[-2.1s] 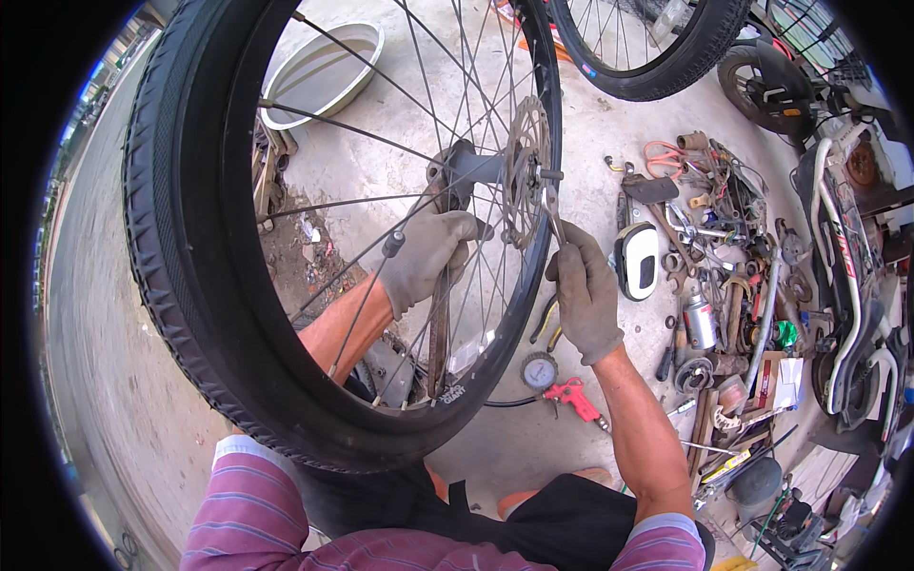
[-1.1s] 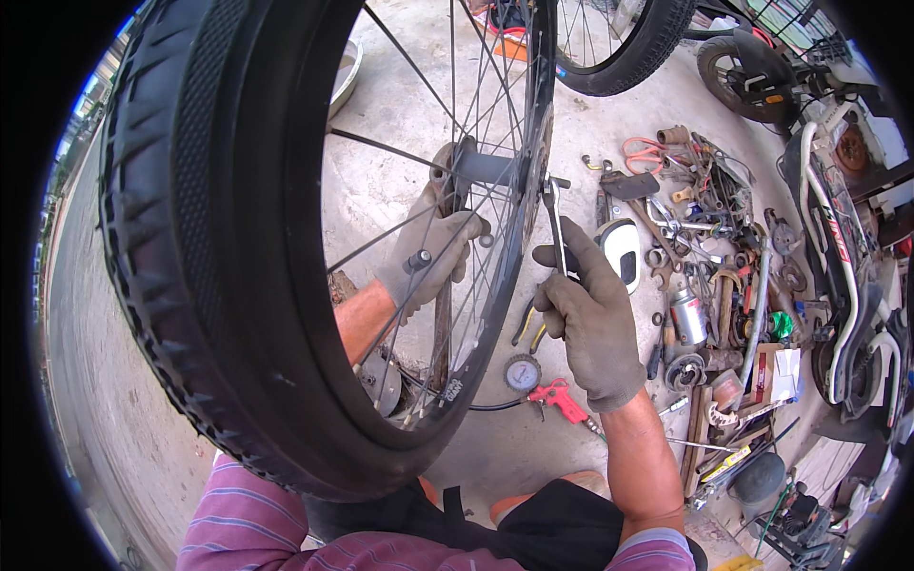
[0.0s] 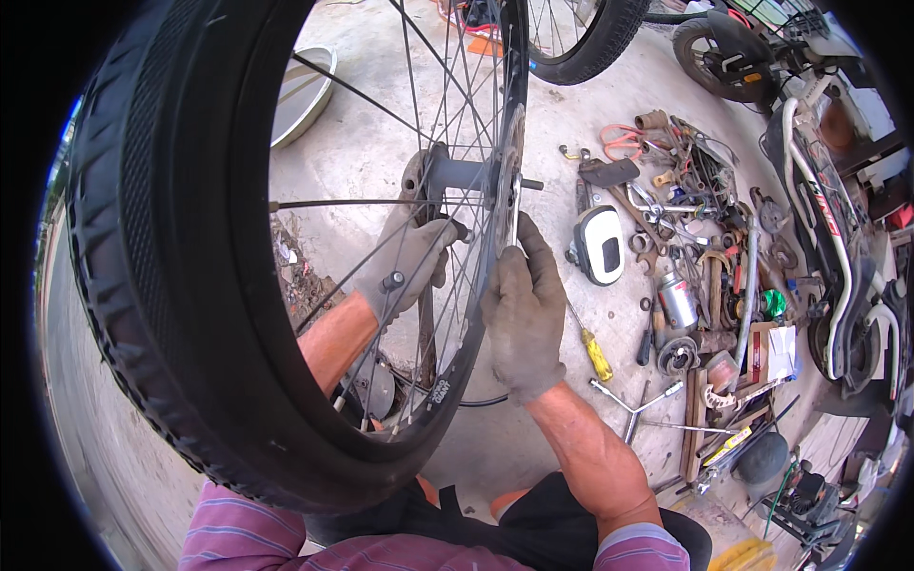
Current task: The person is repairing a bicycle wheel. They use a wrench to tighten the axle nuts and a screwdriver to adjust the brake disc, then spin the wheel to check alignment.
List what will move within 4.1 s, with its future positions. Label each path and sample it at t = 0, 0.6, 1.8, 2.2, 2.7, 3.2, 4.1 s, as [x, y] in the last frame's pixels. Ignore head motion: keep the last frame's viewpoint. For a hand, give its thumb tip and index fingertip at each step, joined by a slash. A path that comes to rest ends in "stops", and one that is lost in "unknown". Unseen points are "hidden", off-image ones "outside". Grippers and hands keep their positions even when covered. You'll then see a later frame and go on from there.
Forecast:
black bicycle wheel with disc rotor: [460, 174] [461, 176] [452, 176] [564, 190] [556, 193] [477, 182] [457, 198]
flat silver open-end wrench: [514, 228] [510, 228] [508, 216] [518, 215] [529, 213] [541, 211] [591, 257]
large rusty adjustable wrench: [427, 285] [416, 286] [404, 279] [460, 287] [451, 294] hidden hidden
left hand: [451, 229]/[453, 241] [443, 234]/[435, 247] [432, 229]/[440, 234] [517, 232]/[492, 195] [522, 233]/[486, 182] [483, 209]/[475, 186] [489, 218]/[481, 182]
right hand: [509, 251]/[511, 226] [498, 253]/[506, 227] [506, 234]/[511, 202] [582, 234]/[567, 221] [573, 234]/[563, 231] [546, 227]/[539, 211] [602, 294]/[590, 241]

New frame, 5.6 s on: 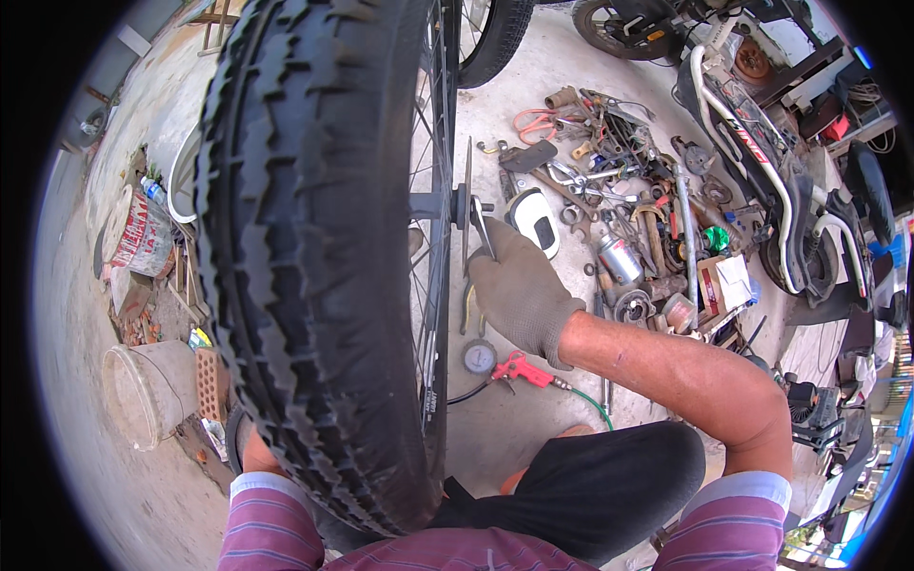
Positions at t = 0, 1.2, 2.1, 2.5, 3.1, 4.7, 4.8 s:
black bicycle wheel with disc rotor: [407, 207] [378, 204] [492, 202] [484, 199] [480, 198] [393, 198] [396, 199]
flat silver open-end wrench: [484, 236] [438, 219] hidden hidden hidden [487, 214] [487, 212]
large rusty adjustable wrench: hidden [371, 297] [405, 301] [401, 302] [405, 302] [391, 305] [394, 306]
left hand: [409, 237]/[410, 229] [381, 236]/[391, 243] [452, 252]/[433, 230] [436, 261]/[435, 244] [443, 252]/[433, 232] [399, 226]/[404, 239] [400, 231]/[403, 243]
right hand: [484, 260]/[479, 244] [444, 249]/[444, 195] [509, 267]/[507, 250] [512, 258]/[503, 246] [514, 261]/[496, 244] [508, 238]/[492, 199] [506, 238]/[490, 199]

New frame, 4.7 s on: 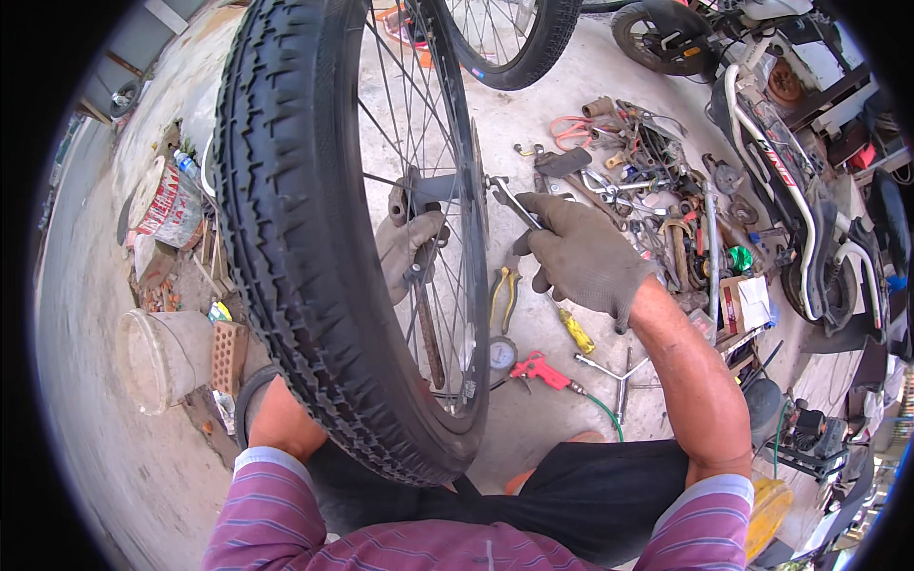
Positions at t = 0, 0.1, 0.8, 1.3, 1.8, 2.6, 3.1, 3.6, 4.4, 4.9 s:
black bicycle wheel with disc rotor: [431, 188] [434, 190] [438, 192] [441, 194] [449, 191] [499, 186] [436, 173] [404, 156] [525, 166] [648, 152]
flat silver open-end wrench: [523, 211] [523, 209] [519, 212] [516, 219] [508, 225] [544, 106] outside hidden hidden hidden
large rusty adjustable wrench: [420, 293] [422, 294] [434, 272] [429, 296] [426, 297] [438, 276] [377, 275] [465, 182] [458, 60] outside
left hand: [435, 216]/[438, 230] [436, 221]/[437, 233] [434, 227]/[433, 237] [431, 227]/[430, 233] [447, 223]/[439, 230] [477, 223]/[466, 198] [440, 219]/[425, 211] [488, 200]/[460, 184] unknown
right hand: [541, 236]/[527, 198] [539, 235]/[526, 197] [529, 238]/[532, 205] [516, 244]/[522, 214] [505, 247]/[519, 210] [584, 197]/[584, 167] outside unknown

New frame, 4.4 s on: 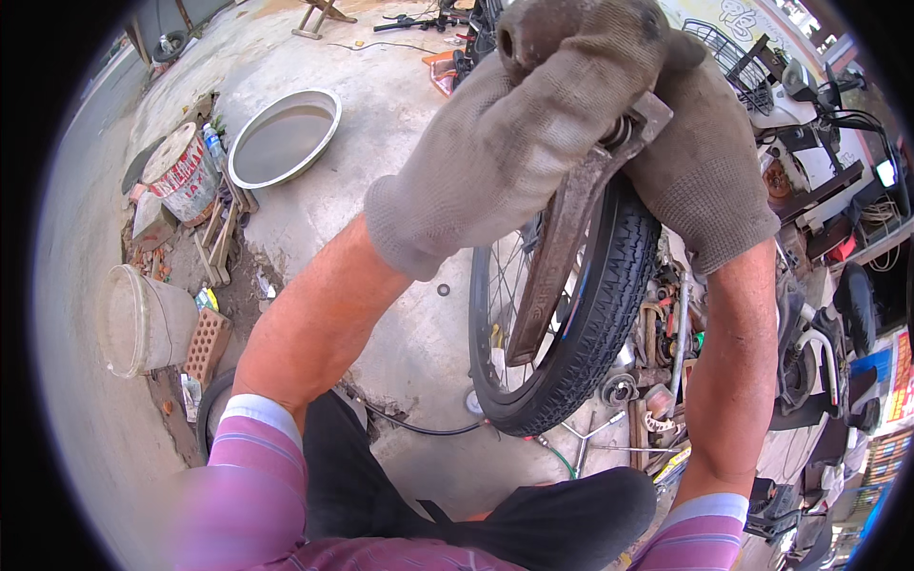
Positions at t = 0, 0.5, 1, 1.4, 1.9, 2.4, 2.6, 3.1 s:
black bicycle wheel with disc rotor: [568, 257] [652, 268] [621, 260] [574, 240] [542, 237] [548, 240] [559, 241] [582, 250]
flat silver open-end wrench: hidden hidden hidden [598, 88] [512, 42] [526, 57] [541, 71] [576, 101]
large rusty adjustable wrench: [574, 200] [653, 165] [657, 169] [726, 252] [557, 346] [547, 332] [547, 328] [548, 321]
left hand: [621, 122]/[675, 67] [818, 55]/[732, 45] [686, 63]/[653, 35] [606, 7]/[602, 22] [520, 12]/outside [536, 12]/outside [547, 27]/outside [588, 39]/[627, 23]
right hand: [598, 97]/[609, 54] [617, 146]/[678, 112] [723, 159]/[718, 150] [832, 258]/[821, 225] [552, 286]/[538, 298] [533, 283]/[532, 291] [533, 281]/[534, 287] [542, 273]/[539, 272]

